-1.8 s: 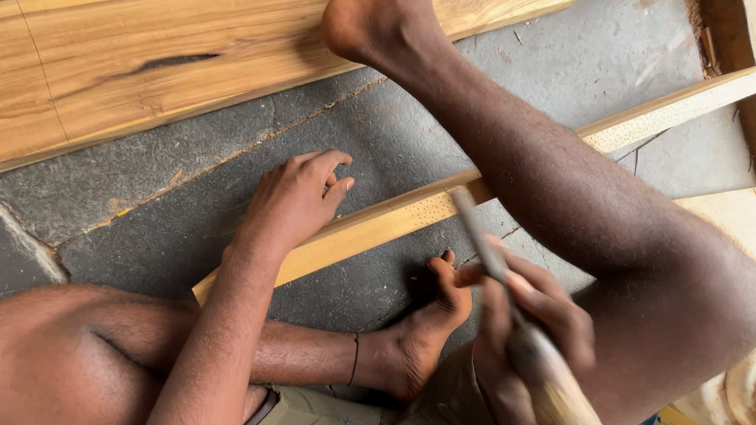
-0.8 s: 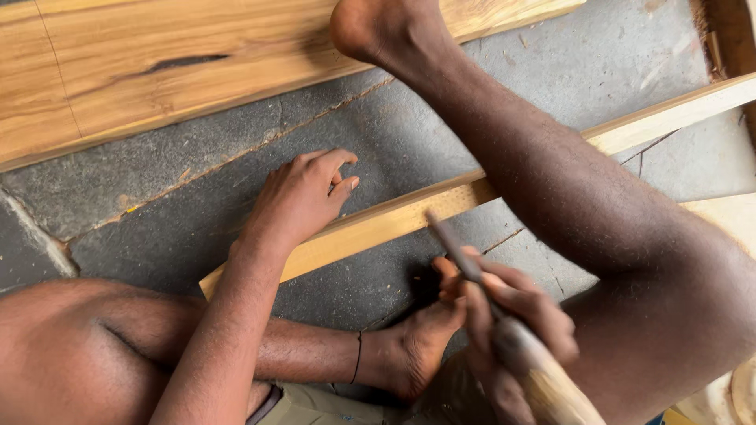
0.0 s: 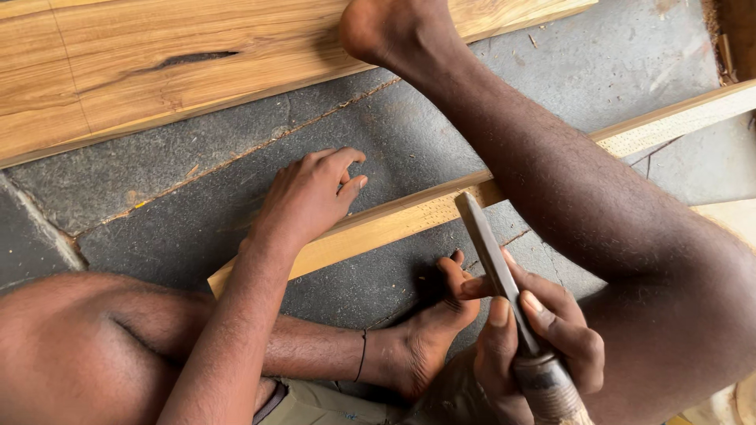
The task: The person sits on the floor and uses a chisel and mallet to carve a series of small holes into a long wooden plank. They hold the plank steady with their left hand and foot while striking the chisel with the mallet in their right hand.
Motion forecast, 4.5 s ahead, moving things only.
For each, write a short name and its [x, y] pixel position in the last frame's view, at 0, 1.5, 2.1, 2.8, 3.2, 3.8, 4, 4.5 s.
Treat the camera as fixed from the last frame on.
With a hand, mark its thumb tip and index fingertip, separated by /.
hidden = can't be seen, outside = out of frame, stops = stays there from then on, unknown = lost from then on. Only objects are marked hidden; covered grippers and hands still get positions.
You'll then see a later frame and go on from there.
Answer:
chisel with wooden handle: [542, 375] [499, 322] [555, 383] [557, 374] [542, 352] [543, 345] [510, 325] [543, 352]
right hand: [475, 290]/[494, 286] [466, 278]/[482, 264] [487, 288]/[507, 279] [492, 292]/[521, 285] [486, 281]/[514, 277] [498, 283]/[516, 278] [463, 269]/[481, 263] [495, 293]/[516, 288]

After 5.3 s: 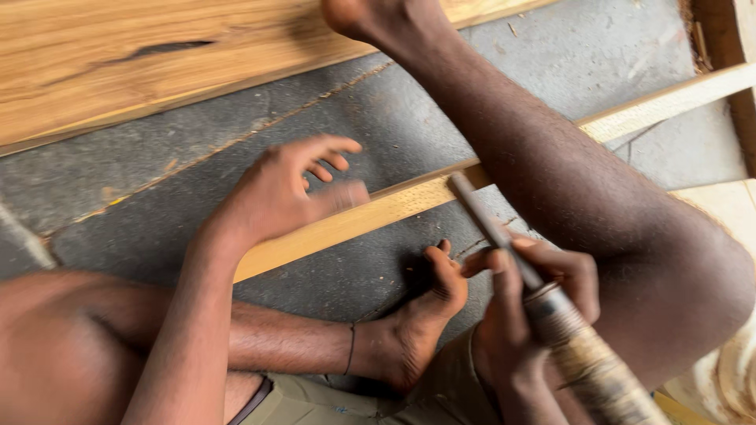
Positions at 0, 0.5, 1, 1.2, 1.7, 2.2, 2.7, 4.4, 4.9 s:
chisel with wooden handle: [552, 315] [538, 289] [541, 284] [540, 296] [524, 289] [480, 295] [477, 246] hidden hidden
long thin wooden strip: [435, 191] [433, 186] [448, 161] [444, 159] [454, 152] [447, 148] [439, 151] [437, 141] [439, 141]
left hand: [356, 206]/[357, 149] [349, 242]/[353, 184] [355, 236]/[358, 169] [372, 227]/[372, 165] [340, 223]/[355, 159] [364, 208]/[371, 165] [347, 157]/[333, 145] [334, 158]/[326, 148] [339, 156]/[331, 146]
right hand: [499, 254]/[514, 254] [491, 260]/[523, 240] [493, 260]/[519, 239] [487, 264]/[514, 245] [474, 267]/[503, 250] [432, 274]/[458, 252] [411, 242]/[439, 230] unknown

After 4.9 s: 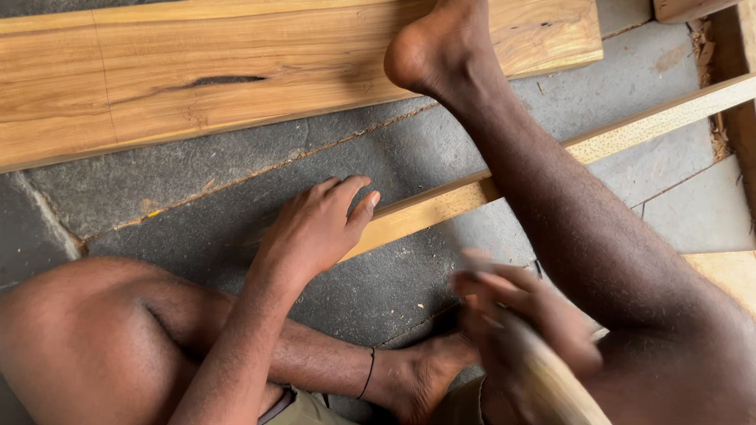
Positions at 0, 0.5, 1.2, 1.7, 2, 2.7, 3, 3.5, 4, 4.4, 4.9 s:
chisel with wooden handle: hidden [486, 335] [516, 339] [486, 313] [482, 311] [524, 348] [573, 399] [503, 333] [539, 349] [527, 340] [539, 359]

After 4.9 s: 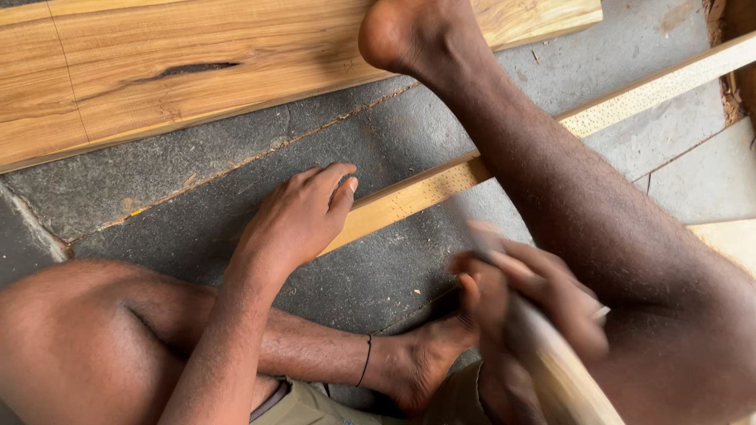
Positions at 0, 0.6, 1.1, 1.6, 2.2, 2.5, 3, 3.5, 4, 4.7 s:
chisel with wooden handle: [529, 331] [529, 326] [505, 308] [488, 283] [511, 310] [561, 351] [500, 303] [544, 324] [514, 299] [524, 310]
right hand: [469, 262]/[484, 260] [462, 263]/[480, 262] [460, 251]/[469, 240] [446, 233]/[462, 231] [466, 249]/[483, 244] [488, 262]/[508, 255] [464, 256]/[482, 252] [490, 261]/[512, 261] [482, 254]/[496, 252] [473, 243]/[491, 238]

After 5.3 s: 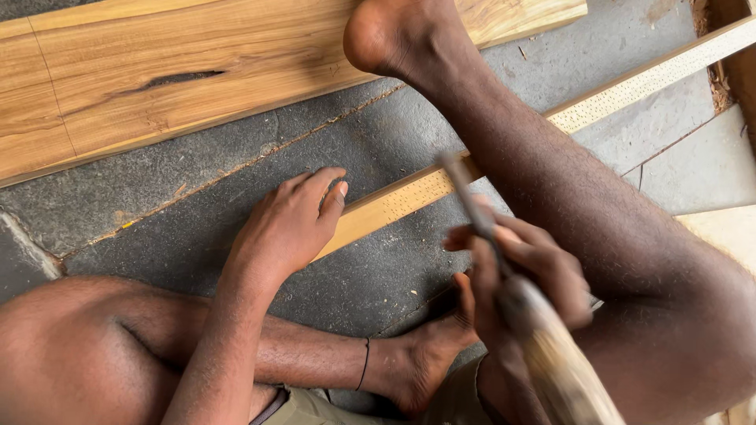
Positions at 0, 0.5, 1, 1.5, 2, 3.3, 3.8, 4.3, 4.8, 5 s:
chisel with wooden handle: [526, 308] [518, 305] [501, 301] [563, 342] [614, 274] [447, 313] [451, 372] [442, 356] [457, 361] [431, 346]
long thin wooden strip: [465, 169] [462, 174] [459, 177] [454, 178] [462, 185] [437, 195] [443, 196] stops
left hand: [340, 188]/[338, 173] [341, 190]/[338, 175] [342, 188]/[340, 173] [339, 190]/[335, 172] [218, 178]/[251, 177] [236, 200]/[283, 194] [243, 200]/[283, 195] [238, 200]/[277, 193] stops
right hand: [477, 245]/[498, 238] [472, 257]/[488, 240] [463, 253]/[480, 247] [496, 266]/[514, 263] [543, 242]/[570, 213] [392, 306]/[416, 286] [404, 308]/[434, 315] [400, 303]/[422, 306] [408, 303]/[434, 309] [389, 304]/[409, 300]

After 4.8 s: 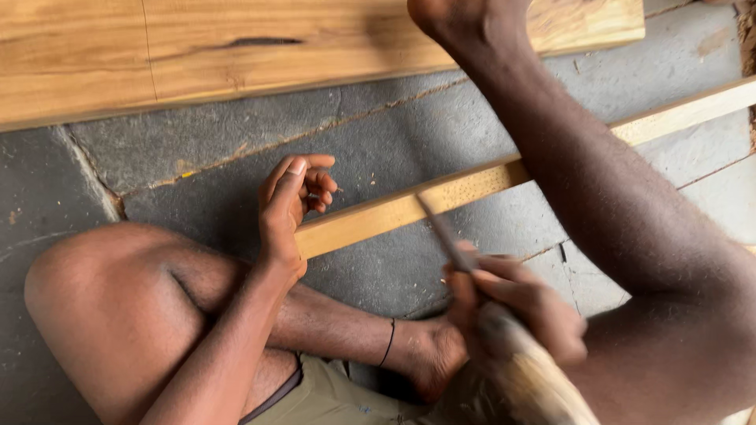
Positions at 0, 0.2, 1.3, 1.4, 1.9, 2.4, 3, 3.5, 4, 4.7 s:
chisel with wooden handle: [503, 333] [476, 317] [531, 355] [476, 318] [489, 323] [547, 380] [503, 331] [550, 370] [481, 317] [516, 321]
right hand: [458, 275]/[485, 282] [438, 274]/[459, 272] [459, 282]/[484, 271] [440, 267]/[463, 262] [455, 273]/[476, 281] [482, 305]/[502, 309] [460, 281]/[482, 280] [503, 296]/[520, 304] [460, 272]/[469, 262] [465, 264]/[489, 264]

